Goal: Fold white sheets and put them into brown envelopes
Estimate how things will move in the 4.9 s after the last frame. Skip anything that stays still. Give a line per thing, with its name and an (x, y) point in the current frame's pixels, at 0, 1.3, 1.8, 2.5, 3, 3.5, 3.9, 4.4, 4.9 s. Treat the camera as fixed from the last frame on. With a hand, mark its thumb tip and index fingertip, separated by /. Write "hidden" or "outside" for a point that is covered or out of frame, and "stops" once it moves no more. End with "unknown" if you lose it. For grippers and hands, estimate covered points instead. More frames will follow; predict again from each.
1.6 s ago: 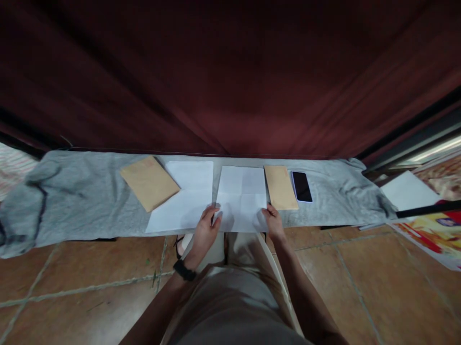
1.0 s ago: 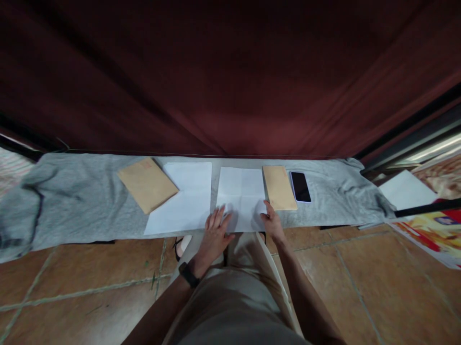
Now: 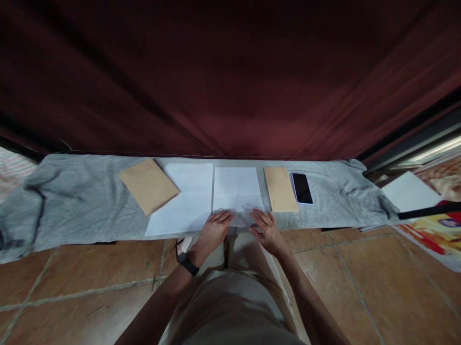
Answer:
white paper sheet: (238, 196) (239, 180) (236, 194) (233, 192) (237, 192) stops
left hand: (227, 226)/(236, 218) (210, 204)/(212, 201) (208, 209)/(210, 205) (232, 225)/(230, 231) (248, 219)/(248, 220) (244, 222)/(246, 224) (248, 231)/(253, 237) (247, 209)/(244, 197) (236, 209)/(228, 195)
right hand: (253, 228)/(250, 215) (285, 190)/(281, 188) (277, 192)/(274, 191) (267, 168)/(269, 160) (258, 201)/(253, 192) (250, 217)/(245, 207) (252, 219)/(246, 209) (243, 221)/(238, 211) (251, 223)/(247, 210)

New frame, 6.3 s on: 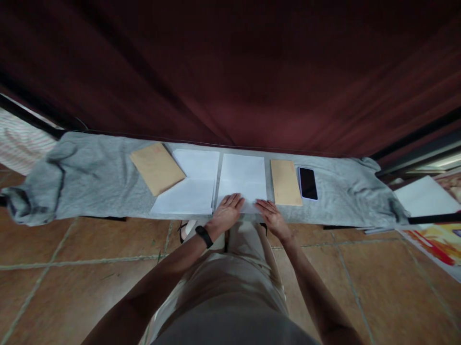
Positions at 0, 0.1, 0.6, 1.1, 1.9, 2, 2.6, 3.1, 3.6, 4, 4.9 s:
left hand: (238, 211)/(245, 202) (230, 209)/(239, 201) (218, 219)/(231, 213) (218, 217)/(228, 208) (220, 189)/(218, 196) (221, 188)/(217, 195) (220, 185)/(219, 188) (221, 181)/(219, 183) (221, 180)/(221, 186) (221, 178)/(220, 182) (222, 176)/(219, 178)
right hand: (262, 213)/(253, 206) (262, 214)/(253, 207) (267, 216)/(257, 211) (265, 214)/(258, 211) (267, 190)/(264, 196) (266, 189)/(263, 195) (264, 188)/(265, 189) (263, 183)/(264, 186) (263, 180)/(264, 182) (263, 177)/(265, 180) (263, 173)/(265, 176)

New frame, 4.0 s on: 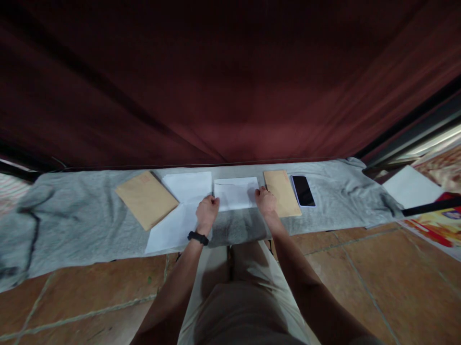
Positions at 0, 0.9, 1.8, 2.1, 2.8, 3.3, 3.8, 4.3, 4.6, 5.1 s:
left hand: (217, 199)/(216, 203) (218, 197)/(215, 199) (218, 195)/(215, 196) (218, 195)/(215, 195) (219, 195)/(217, 195) (218, 196)/(215, 192) (239, 207)/(238, 196) (237, 209)/(236, 195) (237, 209)/(233, 196) (237, 206)/(233, 192)
right hand: (259, 192)/(261, 193) (258, 187)/(260, 189) (258, 190)/(261, 188) (257, 191)/(259, 187) (245, 200)/(244, 191) (245, 200)/(244, 191) (245, 198)/(243, 190) (238, 198)/(237, 190) (247, 198)/(247, 189) (248, 199)/(249, 189)

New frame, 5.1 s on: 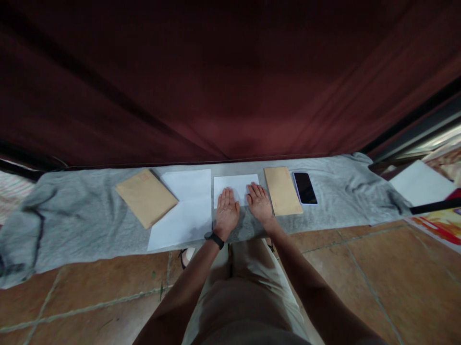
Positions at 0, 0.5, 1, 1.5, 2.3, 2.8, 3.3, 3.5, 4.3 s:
left hand: (236, 203)/(232, 190) (243, 194)/(242, 183) (236, 186)/(234, 176) (238, 198)/(235, 187) (236, 202)/(235, 190) (242, 199)/(240, 186) (239, 199)/(234, 186) (232, 199)/(227, 188) (232, 217)/(229, 204)
right hand: (248, 196)/(249, 187) (248, 196)/(248, 186) (248, 196)/(248, 186) (249, 196)/(248, 186) (241, 189)/(240, 181) (246, 190)/(246, 180) (246, 189)/(246, 180) (246, 190)/(246, 180) (249, 181)/(247, 181)

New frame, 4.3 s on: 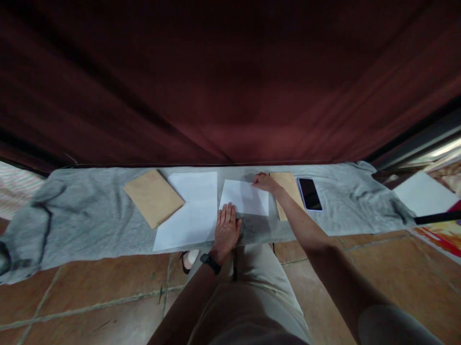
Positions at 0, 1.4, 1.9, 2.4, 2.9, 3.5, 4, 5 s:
white paper sheet: (245, 197) (246, 205) stops
left hand: (238, 220)/(235, 207) (236, 232)/(244, 220) (241, 235)/(244, 224) (241, 237)/(245, 223) (243, 238)/(245, 223) (246, 245)/(242, 225) (242, 250)/(241, 227) (249, 239)/(253, 226)
right hand: (255, 185)/(252, 185) (265, 212)/(266, 211) (237, 218)/(230, 213) (235, 201)/(229, 194) (237, 198)/(233, 188) (251, 224)/(249, 211) (257, 226)/(254, 213) (256, 231)/(251, 221)

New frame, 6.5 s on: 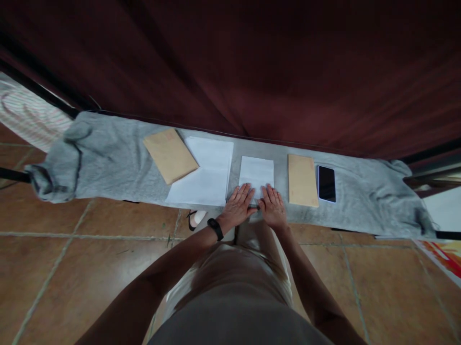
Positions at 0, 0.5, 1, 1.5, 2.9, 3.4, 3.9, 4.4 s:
left hand: (256, 211)/(254, 191) (255, 212)/(250, 193) (254, 213)/(250, 194) (251, 212)/(250, 195) (241, 205)/(248, 200) (236, 201)/(245, 194) (238, 194)/(245, 192) (243, 191)/(241, 195)
right hand: (260, 202)/(263, 188) (262, 205)/(267, 190) (257, 205)/(258, 191) (261, 209)/(263, 194) (273, 206)/(264, 199) (272, 204)/(265, 200) (273, 202)/(266, 196) (273, 195)/(270, 195)

